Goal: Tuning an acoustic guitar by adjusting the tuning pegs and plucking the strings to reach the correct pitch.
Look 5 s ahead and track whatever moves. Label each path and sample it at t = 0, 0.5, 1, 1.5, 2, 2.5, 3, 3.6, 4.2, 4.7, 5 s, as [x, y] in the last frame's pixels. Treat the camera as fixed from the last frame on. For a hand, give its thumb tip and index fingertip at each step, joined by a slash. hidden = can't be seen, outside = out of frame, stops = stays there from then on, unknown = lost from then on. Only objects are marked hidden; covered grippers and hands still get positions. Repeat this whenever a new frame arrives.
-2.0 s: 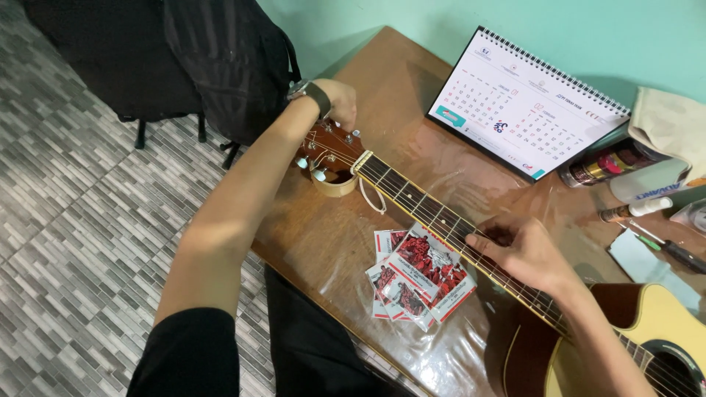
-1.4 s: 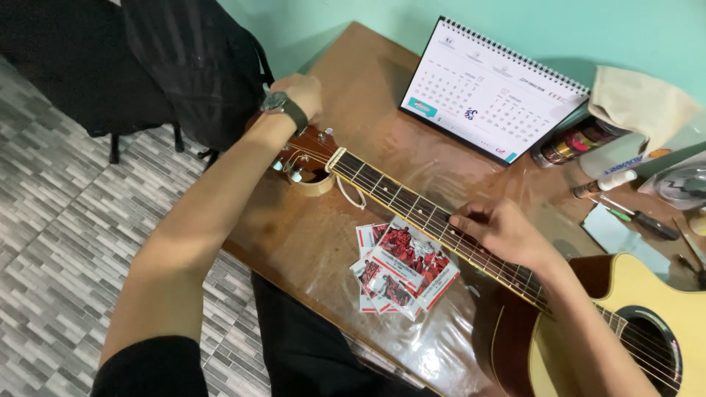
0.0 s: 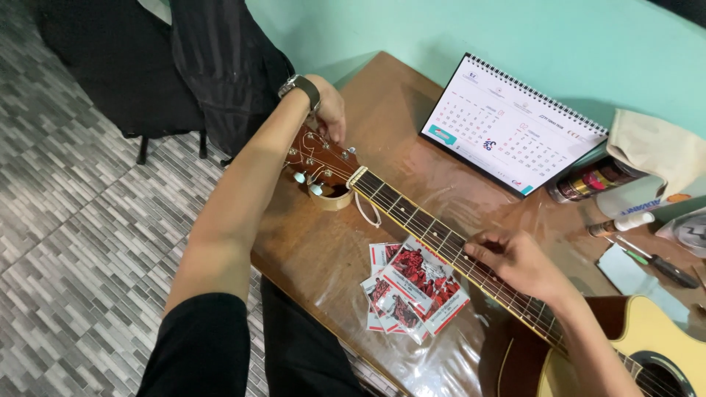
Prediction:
left hand: [335, 141]/[341, 141] [331, 140]/[342, 143] [338, 153]/[337, 144] [325, 157]/[323, 135] [334, 143]/[341, 145] [339, 144]/[345, 142] [329, 139]/[340, 141] [334, 151]/[334, 138] [331, 136]/[321, 127] [338, 143]/[343, 138] [334, 141]/[341, 141]
right hand: [463, 247]/[467, 259] [471, 247]/[481, 273] [466, 247]/[465, 260] [470, 248]/[477, 272] [467, 250]/[469, 265] [472, 249]/[481, 271] [470, 251]/[476, 272] [473, 247]/[479, 270] [471, 245]/[472, 263] [469, 253]/[468, 266] [470, 250]/[471, 269]

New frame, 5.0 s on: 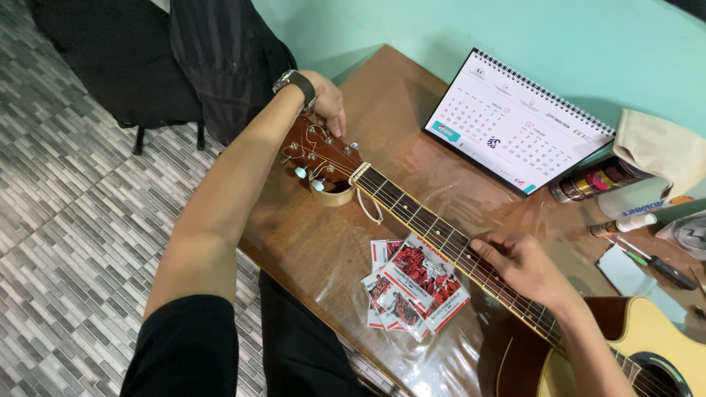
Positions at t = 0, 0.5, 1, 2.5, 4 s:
left hand: [336, 135]/[344, 136] [341, 151]/[341, 136] [323, 150]/[331, 130] [338, 137]/[339, 139] [356, 143]/[355, 130]
right hand: [474, 249]/[475, 269] [475, 245]/[472, 260] [471, 242]/[470, 255] [476, 246]/[466, 253] [478, 243]/[472, 252]

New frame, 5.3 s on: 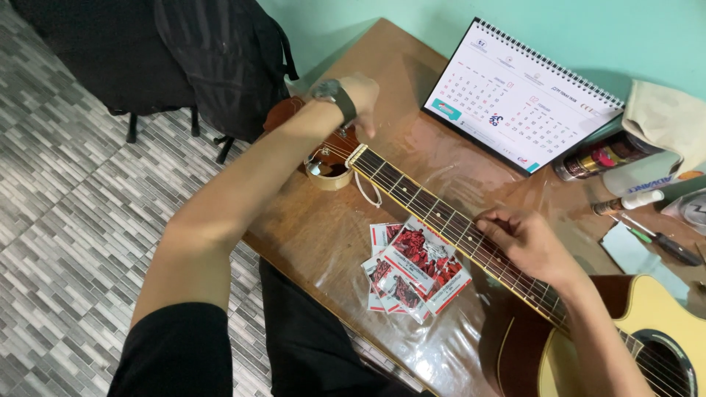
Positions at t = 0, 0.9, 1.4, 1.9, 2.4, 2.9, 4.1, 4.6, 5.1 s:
left hand: [368, 141]/[356, 121] [358, 124]/[356, 113] [356, 136]/[344, 124] stops

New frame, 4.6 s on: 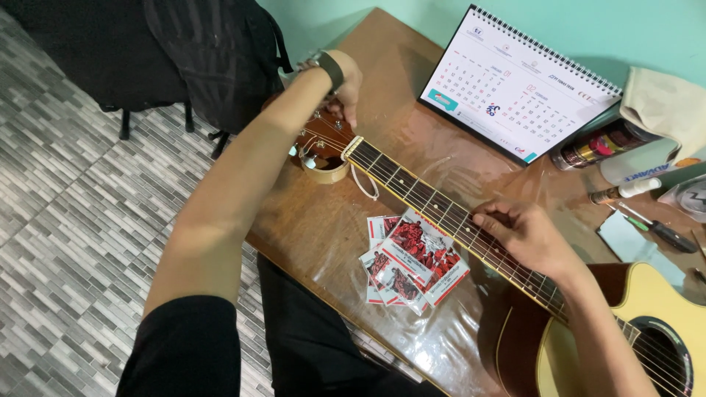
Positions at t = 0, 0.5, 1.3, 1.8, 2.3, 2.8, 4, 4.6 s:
left hand: [354, 128]/[339, 118] [357, 130]/[348, 110] [355, 136]/[351, 93] [351, 121]/[346, 107] [354, 121]/[347, 119] [354, 132]/[339, 118] [353, 118]/[354, 122] [347, 125]/[353, 121]
right hand: [475, 220]/[469, 223] [478, 217]/[470, 221] [476, 220]/[471, 228] [481, 218]/[472, 223] [480, 220]/[472, 221] [481, 217]/[476, 230] [477, 221]/[471, 227] [455, 204]/[452, 206]

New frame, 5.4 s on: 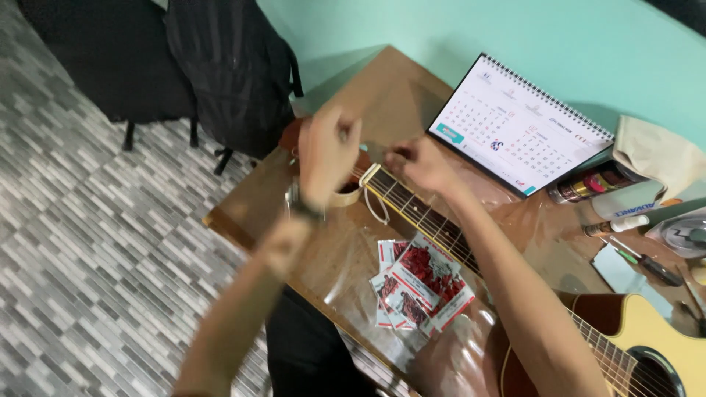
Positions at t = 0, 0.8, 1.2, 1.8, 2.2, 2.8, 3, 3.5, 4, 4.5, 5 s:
acoustic guitar: [541, 312] [528, 310] stops
left hand: [360, 123]/[351, 132] [393, 182]/[381, 183] [403, 185]/[383, 186] [402, 181]/[385, 184] [405, 181]/[385, 186] [408, 183]/[392, 186] [404, 184]/[390, 186] [402, 184]/[387, 186] [409, 182]/[394, 182] stops
right hand: [384, 160]/[383, 158] [368, 157]/[360, 144] [362, 155]/[354, 139] [354, 148]/[352, 141] [364, 153]/[354, 144] [355, 145]/[360, 143] [353, 144]/[358, 146] [356, 150]/[351, 143] [361, 153]/[350, 143] [362, 152]/[353, 145] [355, 143]/[358, 147]

